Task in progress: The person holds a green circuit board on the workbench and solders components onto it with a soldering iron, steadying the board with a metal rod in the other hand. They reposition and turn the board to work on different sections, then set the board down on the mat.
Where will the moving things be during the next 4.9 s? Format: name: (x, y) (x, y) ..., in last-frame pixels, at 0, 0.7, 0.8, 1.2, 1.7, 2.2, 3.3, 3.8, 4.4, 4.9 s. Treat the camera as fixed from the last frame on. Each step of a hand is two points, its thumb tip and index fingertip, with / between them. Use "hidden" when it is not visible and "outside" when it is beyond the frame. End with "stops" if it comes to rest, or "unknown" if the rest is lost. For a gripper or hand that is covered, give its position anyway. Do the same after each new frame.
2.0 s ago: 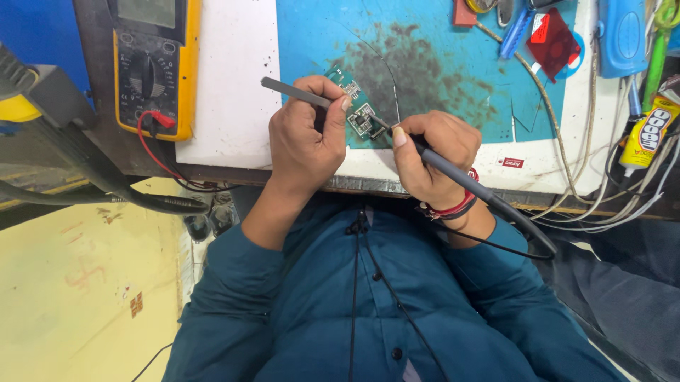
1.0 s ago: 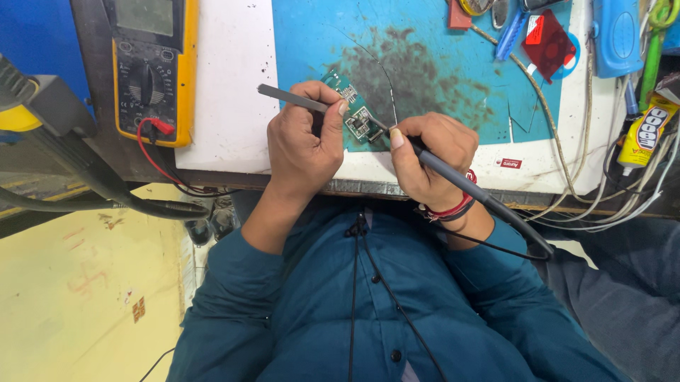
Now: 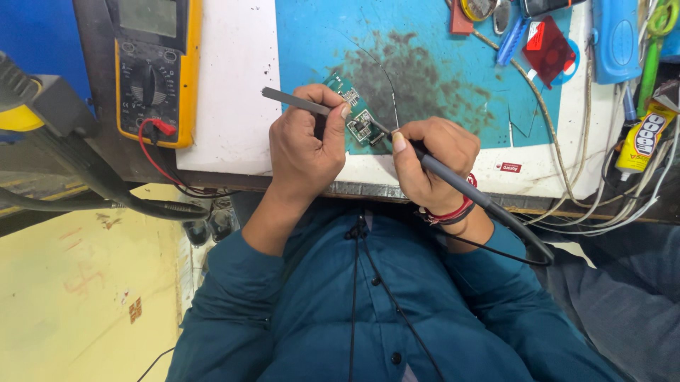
green circuit board: (353, 109) (351, 110) (349, 108) (370, 98) stops
grey soldering iron: (447, 175) (420, 170) (406, 170) (398, 183) (448, 167) (443, 176) (441, 176) (440, 176) (438, 177) (436, 179)
flat grey metal rod (tweezers): (305, 104) (283, 123) (283, 127) (287, 84) (308, 112) (319, 116) (314, 117) stops
left hand: (345, 104)/(336, 104) (323, 114)/(314, 112) (320, 116)/(309, 114) (325, 84)/(314, 81) (349, 108)/(342, 106) (354, 112)/(347, 112) (351, 111)/(342, 112) stops
right hand: (399, 133)/(404, 139) (391, 125)/(393, 110) (382, 128)/(385, 114) (362, 154)/(370, 126) (403, 135)/(409, 125) (392, 138)/(398, 139) (388, 137)/(394, 139) stops

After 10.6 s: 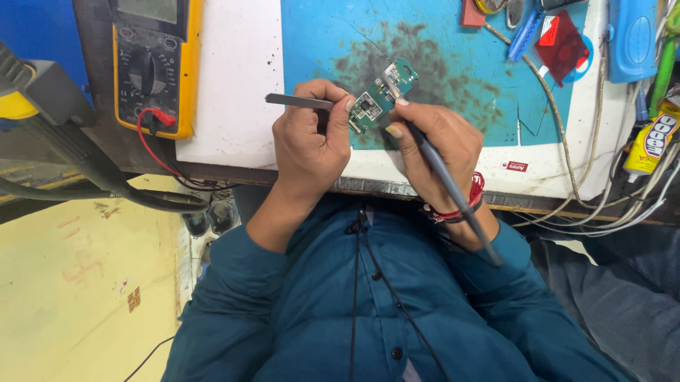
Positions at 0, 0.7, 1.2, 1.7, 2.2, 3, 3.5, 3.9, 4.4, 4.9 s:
green circuit board: (380, 93) (382, 107) stops
grey soldering iron: (438, 166) (430, 148) (452, 170) (450, 170) (451, 170) (436, 161) (437, 173) stops
right hand: (390, 122)/(402, 102) (403, 116)/(431, 88) (395, 132)/(401, 128) (392, 132)/(400, 129) (392, 131)/(400, 129) (396, 125)/(411, 109) (389, 135)/(396, 131) stops

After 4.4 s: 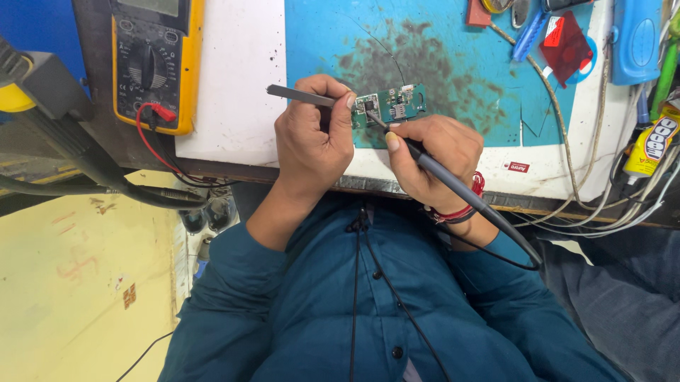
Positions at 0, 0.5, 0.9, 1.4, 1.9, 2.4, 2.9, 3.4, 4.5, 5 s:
flat grey metal rod (tweezers): (311, 98) (311, 98) (312, 98) (312, 98) (312, 98) (323, 104) stops

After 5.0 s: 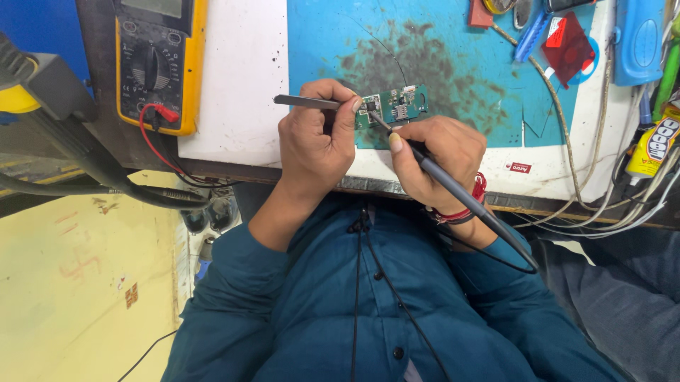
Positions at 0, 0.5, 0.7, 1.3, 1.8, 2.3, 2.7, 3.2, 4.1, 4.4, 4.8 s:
green circuit board: (388, 106) (387, 106) (387, 106) (387, 105) (387, 107) (387, 106) (388, 106) (387, 106) (383, 92) (375, 86) (375, 87)
grey soldering iron: (439, 175) (434, 175) (435, 174) (434, 176) (431, 176) (430, 177) (429, 175) (426, 174) (411, 165) (413, 165) (442, 169)
right hand: (396, 135)/(403, 135) (393, 137)/(400, 134) (392, 136)/(399, 133) (391, 139)/(398, 134) (389, 140)/(396, 133) (386, 143)/(393, 136) (387, 140)/(394, 134) (385, 139)/(393, 130) (381, 129)/(390, 107) (381, 130)/(400, 96) (395, 134)/(402, 119)

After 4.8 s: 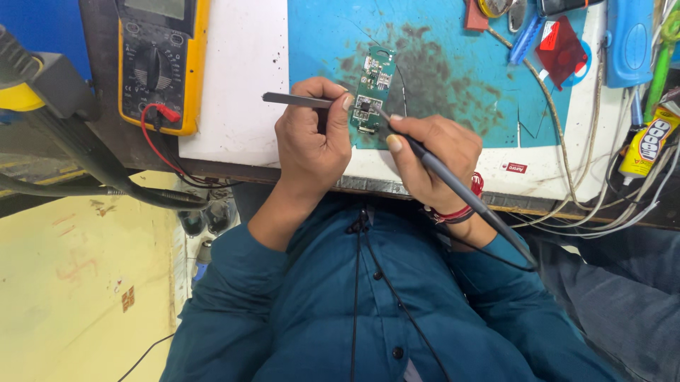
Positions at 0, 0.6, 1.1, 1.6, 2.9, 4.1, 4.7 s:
green circuit board: (374, 89) (374, 89) (374, 88) (375, 88) (357, 89) stops
flat grey metal rod (tweezers): (308, 102) (313, 99) (313, 99) (312, 98) (290, 93) (320, 100) (320, 100)
right hand: (394, 135)/(401, 121) (384, 140)/(389, 131) (383, 139)/(388, 130) (382, 140)/(387, 129) (396, 124)/(413, 97) (396, 130)/(402, 127) (395, 130)/(401, 128)

